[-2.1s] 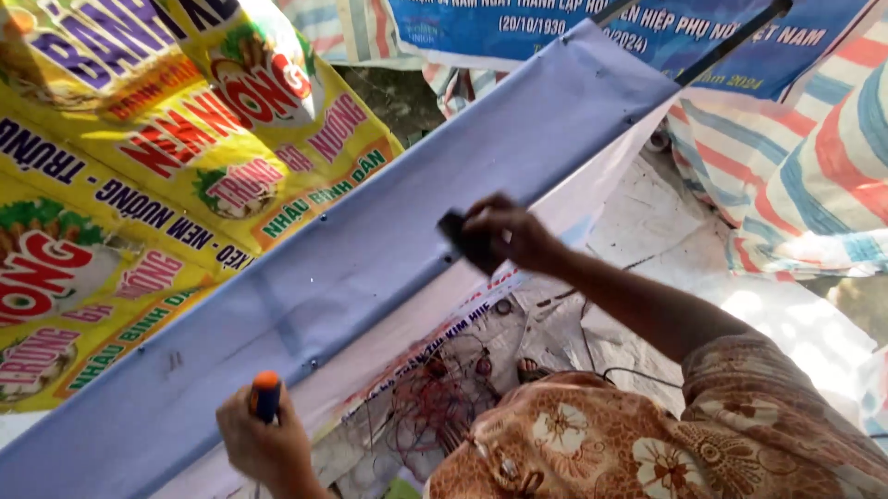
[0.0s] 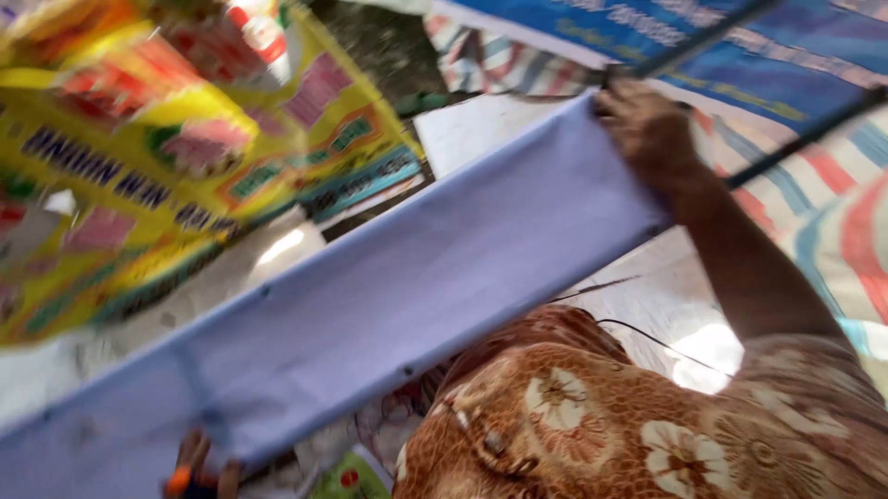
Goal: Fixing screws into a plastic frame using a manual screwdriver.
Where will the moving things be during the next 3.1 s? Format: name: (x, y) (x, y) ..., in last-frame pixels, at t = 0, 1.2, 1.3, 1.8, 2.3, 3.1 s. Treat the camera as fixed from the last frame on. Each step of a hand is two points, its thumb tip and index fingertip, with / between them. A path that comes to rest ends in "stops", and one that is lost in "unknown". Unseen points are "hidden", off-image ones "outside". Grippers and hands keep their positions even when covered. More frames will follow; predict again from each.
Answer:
blue and orange screwdriver: (191, 485) (249, 437) (295, 418) (364, 416) (701, 39) (704, 62)
dark piece of sandpaper: (613, 80) (416, 328) (400, 347) (381, 363) (362, 378) (362, 378)
long frame covered in white plastic sheet: (277, 360) (275, 383) stops
left hand: (237, 471)/(208, 448) (281, 422)/(232, 418) (310, 413)/(266, 403) (429, 373)/(398, 325) (391, 271)/(361, 231) (385, 286)/(352, 241)
right hand: (608, 119)/(600, 94) (419, 355)/(348, 328) (400, 383)/(321, 358) (376, 451)/(310, 411) outside (798, 9)/outside

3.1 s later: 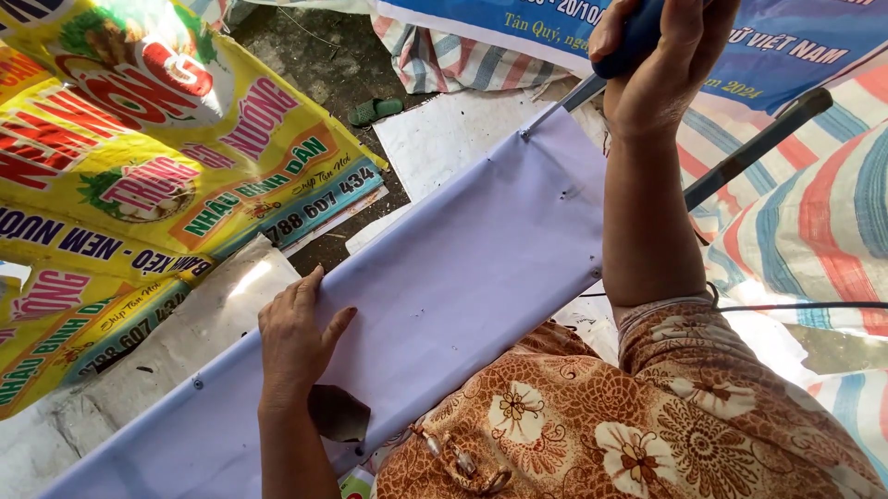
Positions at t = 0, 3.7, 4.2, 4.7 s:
left hand: (357, 311)/(319, 270) (358, 304)/(312, 256) (346, 276)/(300, 232) (359, 300)/(320, 259)

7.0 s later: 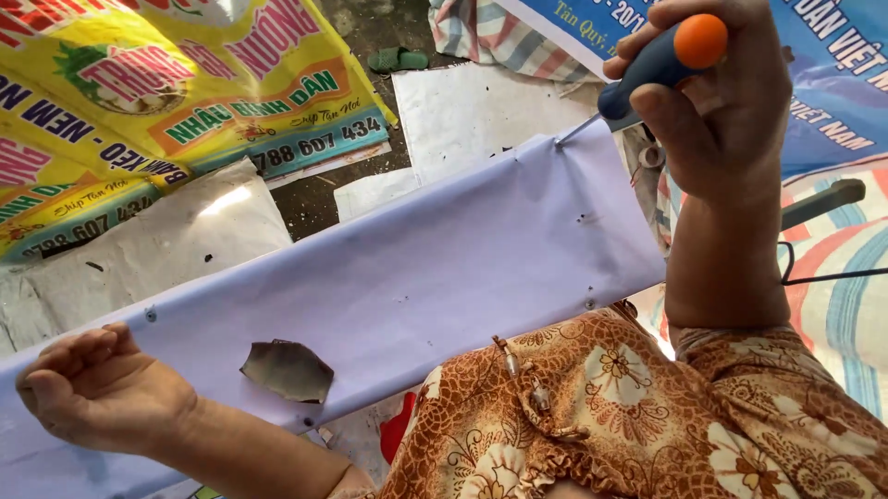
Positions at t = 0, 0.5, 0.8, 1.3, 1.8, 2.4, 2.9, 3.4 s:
blue and orange screwdriver: (638, 86) (648, 93) (651, 105) (638, 72) (778, 99) (874, 224) (838, 244) (816, 358)
left hand: (27, 384)/(68, 353) (48, 379)/(84, 355) (74, 370)/(100, 355) (83, 357)/(112, 354) (88, 362)/(113, 355) (80, 355)/(120, 337) (76, 336)/(109, 315) (77, 334)/(113, 307)
right hand: (633, 93)/(673, 16) (609, 95)/(695, 39) (623, 104)/(678, 54) (589, 109)/(600, 48) (816, 155)/(730, 77) outside/(877, 197) (868, 282)/(826, 232) outside/(788, 373)

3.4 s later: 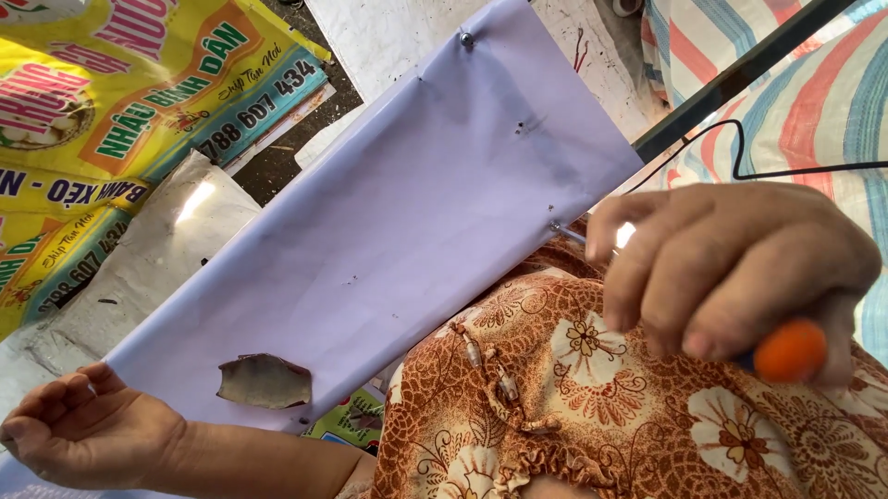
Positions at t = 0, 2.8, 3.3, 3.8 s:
blue and orange screwdriver: (735, 333) hidden (662, 220) (694, 269)
dark piece of sandpaper: (265, 381) (257, 396) (355, 261) (299, 249)
left hand: (7, 441)/(44, 399) (332, 394)/(283, 374) (441, 306)/(388, 250) (340, 282)/(268, 248)

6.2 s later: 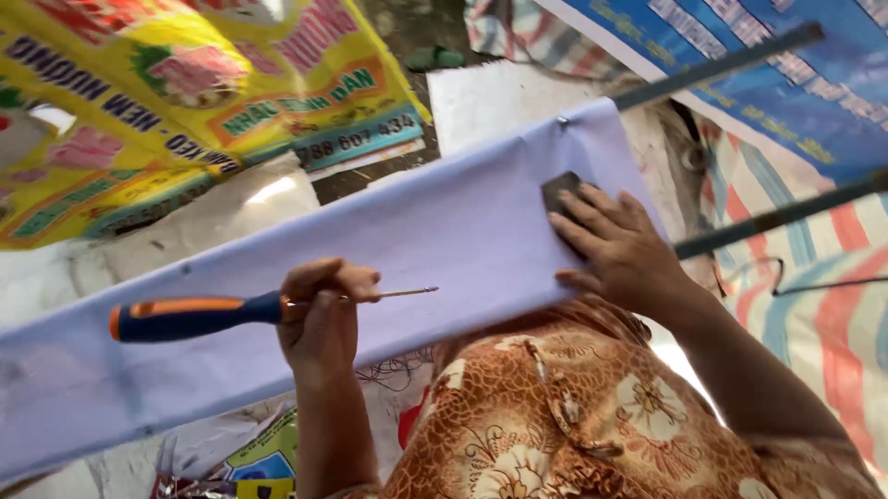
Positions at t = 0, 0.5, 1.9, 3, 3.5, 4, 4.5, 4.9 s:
blue and orange screwdriver: (250, 310) (193, 400) (123, 413) (186, 434) (135, 410) (133, 379) (135, 383) (130, 392)
dark piece of sandpaper: (568, 205) (600, 191) (535, 155) (564, 112) (321, 175) (506, 108) (424, 126) (320, 191)
left hand: (325, 290)/(338, 268) (209, 351)/(229, 331) (133, 367)/(143, 363) (213, 362)/(220, 362) (147, 355)/(179, 341) (146, 333)/(172, 326) (150, 332)/(173, 328) (145, 336)/(180, 329)
right hand: (556, 273)/(556, 215) (587, 241)/(601, 177) (550, 185)/(530, 165) (567, 130)/(551, 107) (343, 209)/(299, 186) (499, 138)/(488, 112) (430, 156)/(411, 128) (351, 219)/(312, 205)

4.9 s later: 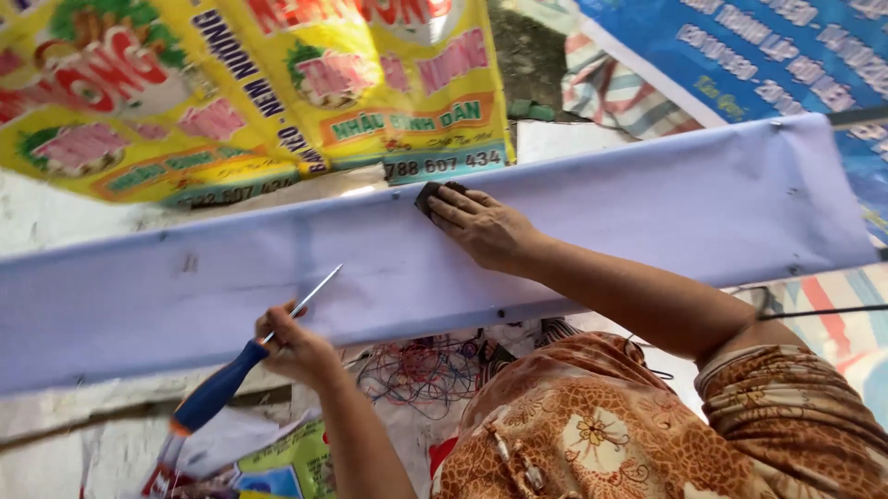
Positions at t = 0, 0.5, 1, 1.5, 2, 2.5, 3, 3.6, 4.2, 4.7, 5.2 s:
blue and orange screwdriver: (250, 358) (282, 304) (258, 341) (254, 343) (254, 337) (249, 347) (258, 337) (263, 345) (275, 365) (241, 372) outside
dark piece of sandpaper: (438, 201) (761, 153) (449, 251) (738, 207) (528, 272) (621, 262) (468, 257) (404, 235) (329, 247) (339, 302) (331, 245)
left hand: (272, 307)/(298, 307) (274, 289)/(287, 288) (276, 296)/(297, 294) (272, 298)/(294, 294) (274, 293)/(295, 290) (272, 301)/(288, 299) (278, 295)/(301, 292) (274, 302)/(297, 297) (268, 322)/(286, 307) (237, 328)/(263, 312) outside
right hand: (463, 231)/(432, 212) (736, 182)/(739, 157) (479, 278)/(448, 261) (721, 229)/(714, 211) (555, 303)/(524, 280) (644, 295)/(623, 275) (496, 288)/(467, 273) (447, 255)/(411, 253) (359, 266)/(338, 264) (376, 307)/(350, 310) (366, 262)/(344, 254)

